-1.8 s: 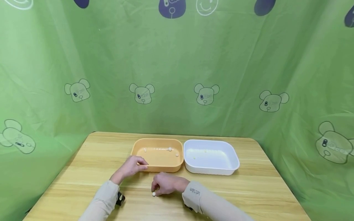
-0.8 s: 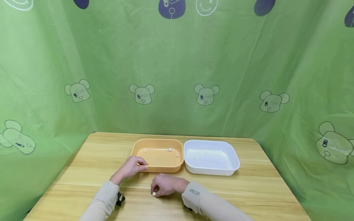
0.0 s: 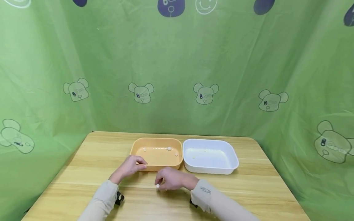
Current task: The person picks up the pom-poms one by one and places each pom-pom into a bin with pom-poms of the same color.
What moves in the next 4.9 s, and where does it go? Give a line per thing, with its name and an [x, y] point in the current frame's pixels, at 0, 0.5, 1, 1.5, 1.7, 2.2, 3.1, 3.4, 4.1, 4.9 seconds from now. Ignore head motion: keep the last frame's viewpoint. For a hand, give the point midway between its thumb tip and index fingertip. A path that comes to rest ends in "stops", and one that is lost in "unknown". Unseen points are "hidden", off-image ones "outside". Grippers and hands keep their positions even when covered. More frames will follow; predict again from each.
white pom-pom: [158, 186] [162, 179] [165, 171] [167, 162] [167, 160] [166, 155] [165, 149] [165, 149] [163, 151] [163, 158]
right hand: [166, 185] [171, 179] [174, 171] [176, 164] [175, 162] [174, 156] [174, 151] [173, 151] [172, 151] [177, 150]

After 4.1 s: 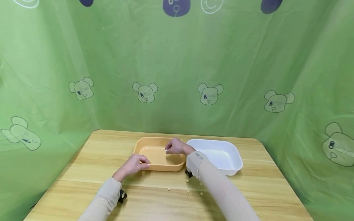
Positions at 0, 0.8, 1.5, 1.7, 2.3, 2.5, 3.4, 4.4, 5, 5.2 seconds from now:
small yellow pom-pom: [169, 189] [169, 189] [169, 189] [169, 189] [169, 189] [169, 189] [169, 189] [175, 185] [180, 174] [180, 169]
left hand: [160, 165] [160, 165] [170, 171] [175, 179] [179, 184] [179, 186] [179, 190] [184, 186] [188, 175] [190, 171]
right hand: [175, 151] [180, 150] [208, 154] [217, 160] [231, 167] stops

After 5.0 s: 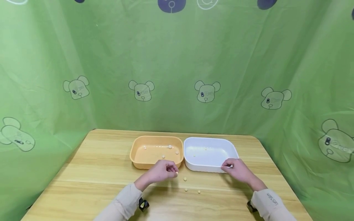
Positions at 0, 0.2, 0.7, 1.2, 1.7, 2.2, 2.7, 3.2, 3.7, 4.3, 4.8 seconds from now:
small yellow pom-pom: [177, 173] [178, 168] [182, 161] [188, 155] [193, 154] [197, 151] [197, 150] [197, 150] [200, 157] stops
left hand: [186, 174] [187, 169] [191, 161] [196, 155] [202, 154] [205, 152] [206, 150] [206, 150] [206, 149] [200, 155] [196, 166]

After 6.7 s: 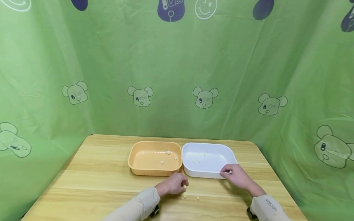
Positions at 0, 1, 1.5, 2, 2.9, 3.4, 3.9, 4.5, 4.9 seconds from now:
larger yellow pom-pom: [185, 187] [190, 184] [194, 175] [196, 165] [198, 158] [201, 161] [200, 162] hidden hidden
left hand: [194, 187] [199, 184] [203, 175] [205, 165] [207, 159] [209, 162] [209, 163] [209, 160] [204, 160]

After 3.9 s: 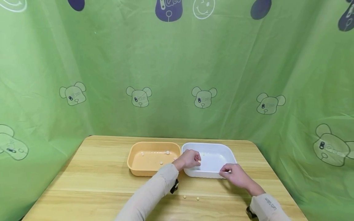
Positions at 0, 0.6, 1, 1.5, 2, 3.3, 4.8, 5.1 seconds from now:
small yellow pom-pom: [185, 196] [185, 196] [185, 196] [185, 196] [185, 196] [185, 197] [190, 185] [191, 177]
left hand: [208, 162] [208, 160] [204, 159] [199, 166] [199, 182] [194, 198] [199, 184] [200, 177]

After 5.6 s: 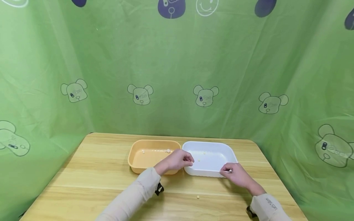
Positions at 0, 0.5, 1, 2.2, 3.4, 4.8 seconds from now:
small yellow pom-pom: [192, 163] [192, 157] [192, 150] [190, 150] hidden hidden
left hand: [201, 163] [200, 157] [201, 150] [198, 151] [198, 159] [205, 195]

